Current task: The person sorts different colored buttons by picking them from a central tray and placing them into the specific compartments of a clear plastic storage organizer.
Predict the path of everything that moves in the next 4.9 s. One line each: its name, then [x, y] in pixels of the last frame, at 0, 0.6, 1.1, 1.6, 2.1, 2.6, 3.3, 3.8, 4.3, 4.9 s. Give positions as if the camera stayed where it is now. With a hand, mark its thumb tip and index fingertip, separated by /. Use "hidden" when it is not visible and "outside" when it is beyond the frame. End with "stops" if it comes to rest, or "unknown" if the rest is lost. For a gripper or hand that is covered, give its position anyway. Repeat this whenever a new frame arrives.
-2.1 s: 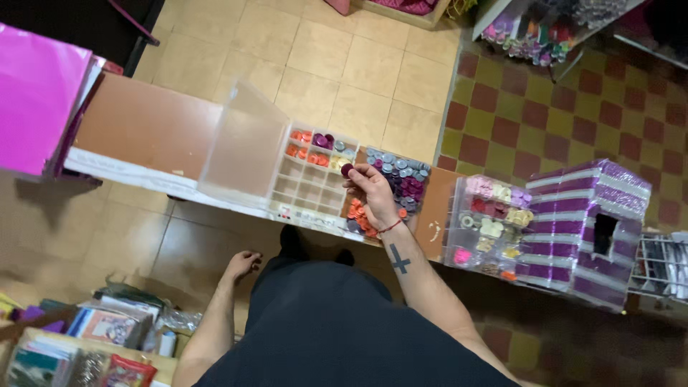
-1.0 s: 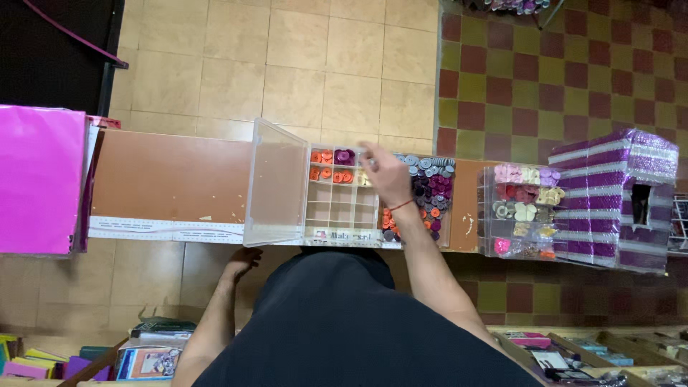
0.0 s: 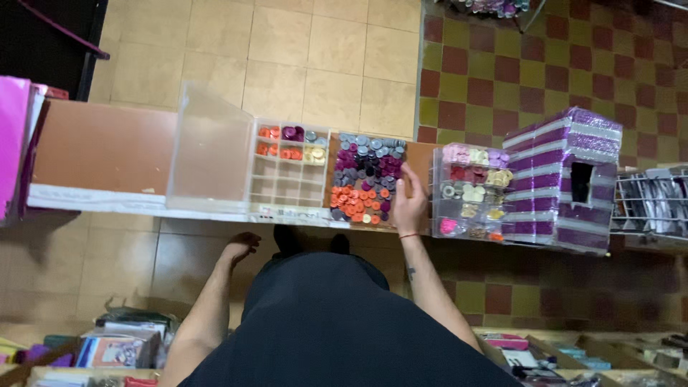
dark purple button: hidden hidden hidden hidden [367, 178] [382, 187] [378, 188] [362, 186] [335, 169] [306, 138]
left hand: [263, 235]/[262, 238] [340, 252]/[338, 258] [357, 194]/[356, 190] [364, 188]/[358, 182] [366, 182]/[361, 175] [375, 191]/[382, 192] [376, 193]/[371, 181] [341, 231]/[336, 246] [267, 270]/[263, 270] [243, 234]/[243, 238]
right hand: [400, 180]/[401, 166] [400, 198]/[400, 178] [398, 201]/[399, 179] [398, 201]/[399, 178] [400, 199]/[403, 176] [388, 194]/[390, 175] [377, 197]/[380, 179] [366, 188]/[366, 180] [338, 172]/[338, 163] [310, 137]/[312, 132]

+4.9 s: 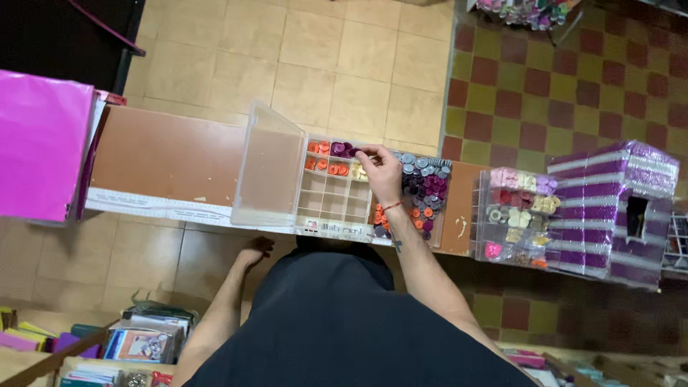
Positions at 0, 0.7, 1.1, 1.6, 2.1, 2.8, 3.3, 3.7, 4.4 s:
dark purple button: hidden hidden hidden hidden hidden hidden [414, 206] [420, 207] [434, 212]
left hand: [276, 240]/[275, 242] [270, 237]/[271, 241] [276, 234]/[274, 238] [289, 239]/[289, 241] [335, 255]/[331, 252] [425, 228]/[422, 219] [412, 205]/[417, 193] [417, 206]/[417, 201] [427, 220]/[436, 221]
right hand: [358, 153]/[360, 147] [383, 145]/[382, 137] [450, 170]/[448, 161] [450, 211]/[446, 196] [444, 214]/[443, 196] [444, 221]/[443, 200] [438, 221]/[441, 200] [442, 220]/[446, 199] [441, 218]/[443, 205]

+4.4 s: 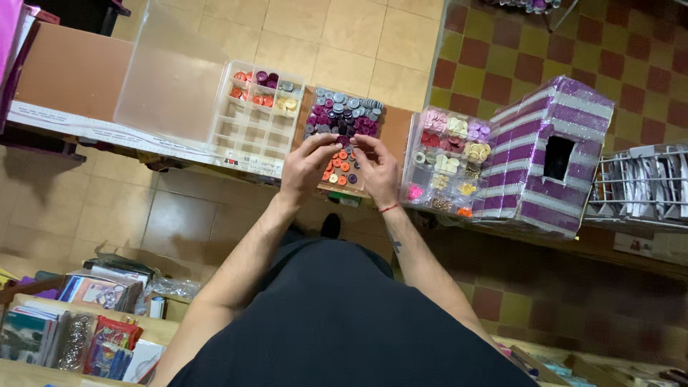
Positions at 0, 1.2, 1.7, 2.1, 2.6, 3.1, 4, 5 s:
dark purple button: [344, 141] [339, 138] [332, 125] [311, 110] [280, 83] [267, 77] hidden hidden
left hand: [335, 149]/[342, 148] [305, 196]/[302, 213] [255, 241]/[256, 246] [246, 210]/[247, 212] [219, 194]/[224, 200] [213, 188]/[217, 193] [229, 189]/[231, 194] [353, 148]/[358, 142]
right hand: [354, 151]/[355, 135] [344, 139]/[340, 138] [345, 123]/[335, 121] [313, 112]/[315, 105] [281, 86]/[287, 78] [273, 78]/[270, 74] [381, 142]/[379, 126] [375, 161]/[374, 143]

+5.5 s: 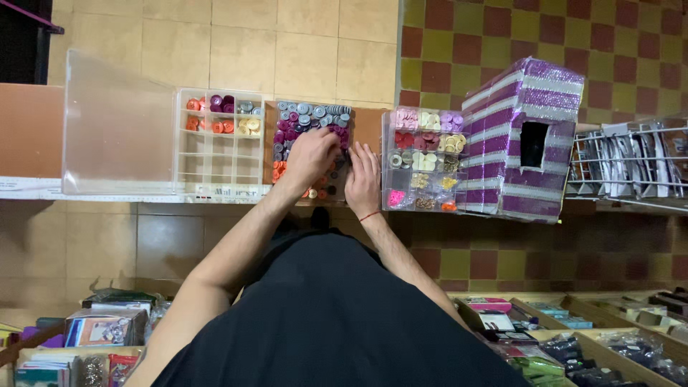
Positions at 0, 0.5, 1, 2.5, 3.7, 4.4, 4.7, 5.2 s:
small gray button: hidden hidden [322, 149] [260, 147] [252, 149] stops
left hand: [340, 150]/[335, 147] [331, 153]/[326, 148] [323, 152]/[323, 142] [224, 232]/[225, 239] [223, 221]/[226, 221] [320, 178]/[324, 171] [336, 161]/[339, 153] [336, 154]/[336, 152]
right hand: [354, 168]/[349, 148] [353, 167]/[348, 147] [356, 165]/[354, 142] [264, 148]/[262, 140] [363, 181]/[355, 163] [359, 167]/[351, 149] stops

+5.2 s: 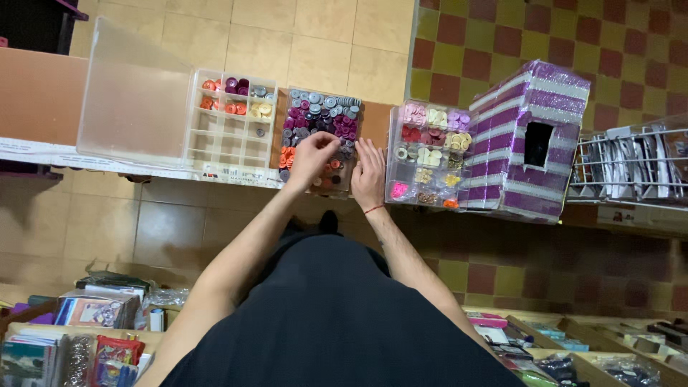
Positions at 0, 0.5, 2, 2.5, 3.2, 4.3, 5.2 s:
small gray button: [340, 142] [330, 141] [282, 132] [272, 132] [273, 136] hidden hidden
left hand: [341, 144]/[341, 142] [329, 147]/[328, 141] [236, 239]/[232, 243] [219, 215]/[218, 222] [228, 206]/[234, 212] [354, 160]/[348, 149] [329, 143]/[328, 138]
right hand: [360, 164]/[355, 141] [352, 153]/[349, 138] [282, 129]/[280, 121] [271, 130]/[266, 124] [371, 163]/[363, 147] [364, 164]/[360, 147] [368, 166]/[364, 143]

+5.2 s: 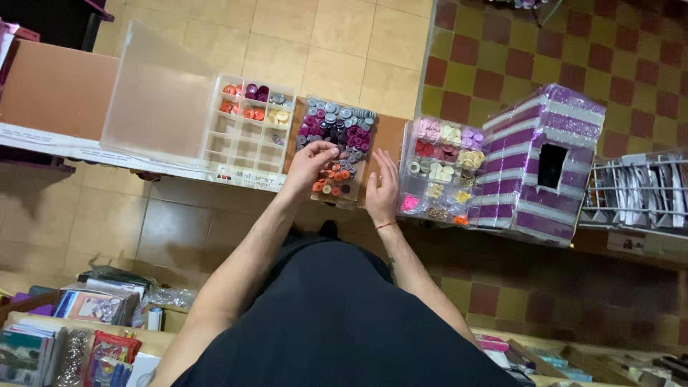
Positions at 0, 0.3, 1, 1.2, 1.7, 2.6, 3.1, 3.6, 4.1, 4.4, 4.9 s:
small gray button: [340, 149] [337, 143] [329, 153] [323, 152] [326, 152] [286, 137] hidden hidden hidden hidden hidden
left hand: [339, 151]/[338, 147] [332, 150]/[336, 146] [326, 155]/[326, 155] [325, 158]/[325, 159] [299, 181]/[300, 198] [224, 223]/[225, 228] [217, 211]/[222, 215] [231, 207]/[235, 210] [309, 194]/[308, 198] [356, 170]/[355, 166] [355, 157]/[361, 152]
right hand: [375, 177]/[373, 154] [358, 163]/[353, 148] [335, 155]/[332, 144] [331, 159]/[328, 148] [328, 153]/[328, 145] [290, 139]/[288, 131] [322, 127]/[320, 119] [381, 173]/[375, 153] [374, 170]/[372, 151] stops

